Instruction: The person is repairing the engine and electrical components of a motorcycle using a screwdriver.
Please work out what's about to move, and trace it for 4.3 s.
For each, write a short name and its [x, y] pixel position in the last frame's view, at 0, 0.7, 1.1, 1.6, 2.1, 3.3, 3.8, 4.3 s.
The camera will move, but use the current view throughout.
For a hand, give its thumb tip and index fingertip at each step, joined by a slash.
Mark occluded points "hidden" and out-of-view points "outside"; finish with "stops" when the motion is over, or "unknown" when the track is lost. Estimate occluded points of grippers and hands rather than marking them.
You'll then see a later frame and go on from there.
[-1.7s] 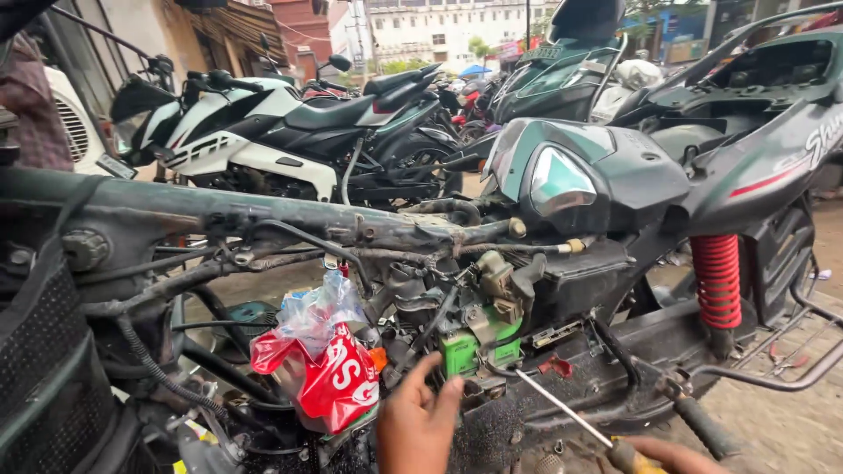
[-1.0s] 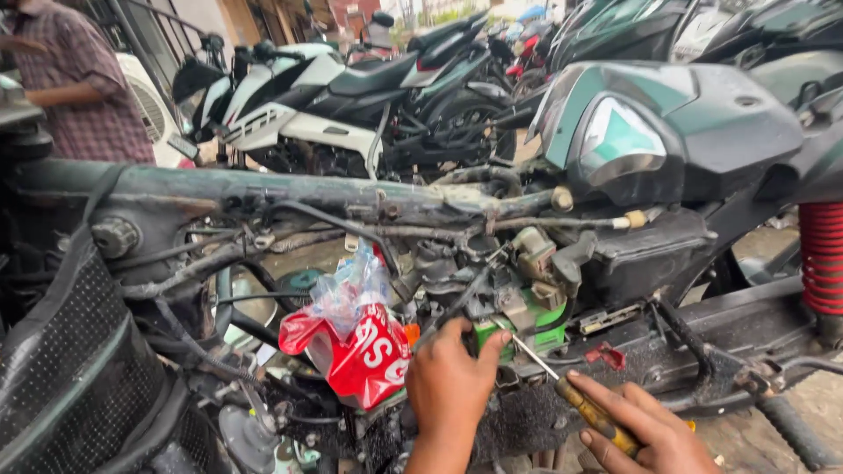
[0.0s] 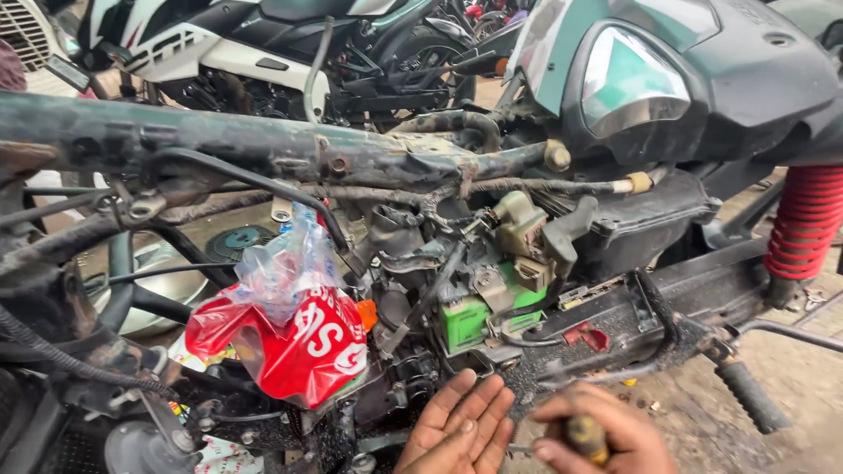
yellow-handled screwdriver: [581, 424] [576, 367] [523, 333] [531, 341] [538, 337] outside hidden hidden
small battery terminal screw: hidden hidden [474, 336] [460, 305] hidden [447, 303] stops
left hand: [469, 428]/[471, 381] [508, 433]/[499, 383] [473, 346]/[467, 330] [462, 315]/[452, 314] [456, 308]/[446, 307] [449, 309]/[437, 297] [449, 317]/[434, 290] [450, 318]/[436, 289]
right hand: [540, 448]/[541, 414] [530, 405]/[531, 386] [487, 356]/[479, 337] [495, 362]/[488, 340] [502, 357]/[497, 337] outside outside [449, 411]/[437, 386]

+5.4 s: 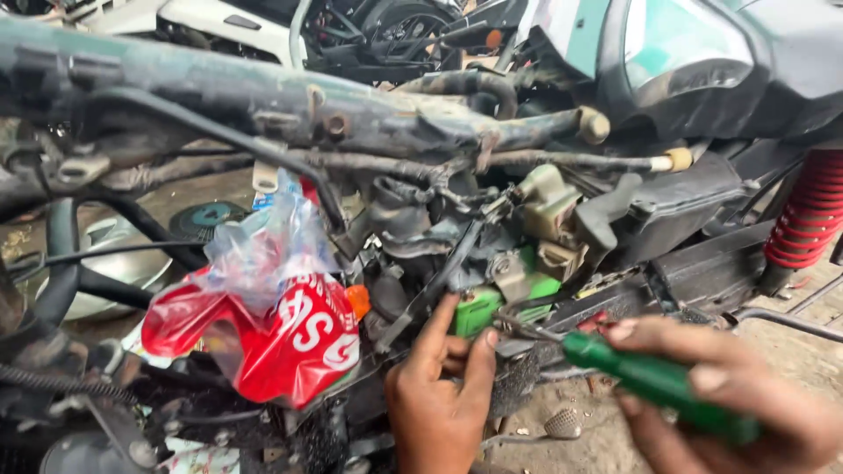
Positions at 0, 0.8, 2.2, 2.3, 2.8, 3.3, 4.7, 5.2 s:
green-handled screwdriver: [586, 350] [548, 366] [538, 395] [539, 393] [543, 393] [544, 396] [525, 401] [534, 398]
left hand: [490, 338]/[454, 296] [448, 342]/[417, 304] [483, 335]/[454, 297] [483, 335]/[456, 298] [482, 335]/[457, 299] [491, 339]/[460, 295] [518, 362]/[543, 363] [517, 364]/[542, 347]
right hand: [619, 398]/[696, 357] [567, 409]/[568, 393] [564, 467]/[565, 409] [562, 468]/[564, 408] [557, 453]/[567, 413] [532, 452]/[588, 438] [545, 459]/[541, 437] [561, 473]/[548, 444]

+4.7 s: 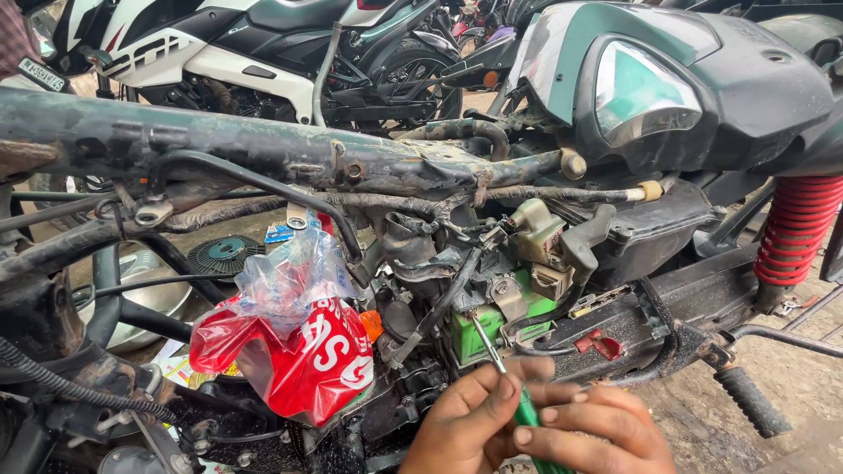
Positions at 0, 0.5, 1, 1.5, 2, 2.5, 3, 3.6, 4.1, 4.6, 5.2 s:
left hand: [515, 371]/[539, 374] [513, 373]/[536, 359] [513, 380]/[534, 373] [507, 355]/[528, 360] [517, 369]/[524, 359] [509, 383]/[525, 346] [510, 383]/[520, 349] [513, 380]/[520, 346] [512, 370]/[512, 354] [503, 368]/[507, 356] [528, 375]/[516, 350]
right hand: [542, 459]/[537, 439] [556, 470]/[543, 443] [547, 469]/[535, 438] [548, 467]/[546, 453] [545, 462]/[552, 441] [540, 471]/[573, 439] [535, 472]/[553, 444] [554, 468]/[546, 456] outside/[529, 466] outside/[519, 468] outside/[561, 458]

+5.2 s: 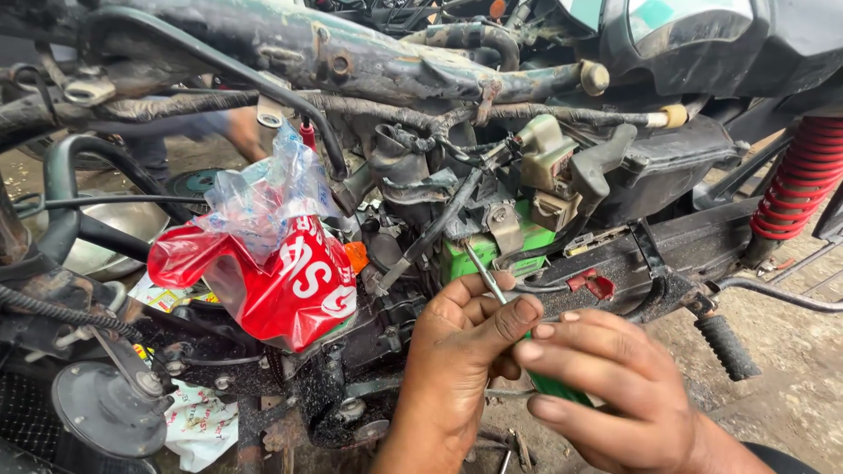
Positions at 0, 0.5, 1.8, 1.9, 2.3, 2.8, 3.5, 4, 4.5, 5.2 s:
green-handled screwdriver: [519, 325] [521, 326] [514, 321] [517, 325] [516, 320] [516, 315] [521, 317] [520, 316] [638, 336] [744, 369]
left hand: [524, 308]/[512, 285] [512, 306]/[514, 294] [497, 307]/[512, 304] [498, 304]/[520, 293] [500, 301]/[517, 291] [507, 306]/[521, 290] [509, 315]/[524, 287] [508, 310]/[519, 302] [527, 319]/[533, 295] [543, 249]/[534, 198]
right hand: [535, 408]/[557, 387] [542, 399]/[545, 387] [540, 425]/[532, 410] [538, 420]/[537, 401] [534, 427]/[532, 412] [541, 416]/[534, 403] [542, 422]/[542, 412] [532, 401]/[541, 389] [759, 406]/[722, 394] [806, 275]/[745, 252]

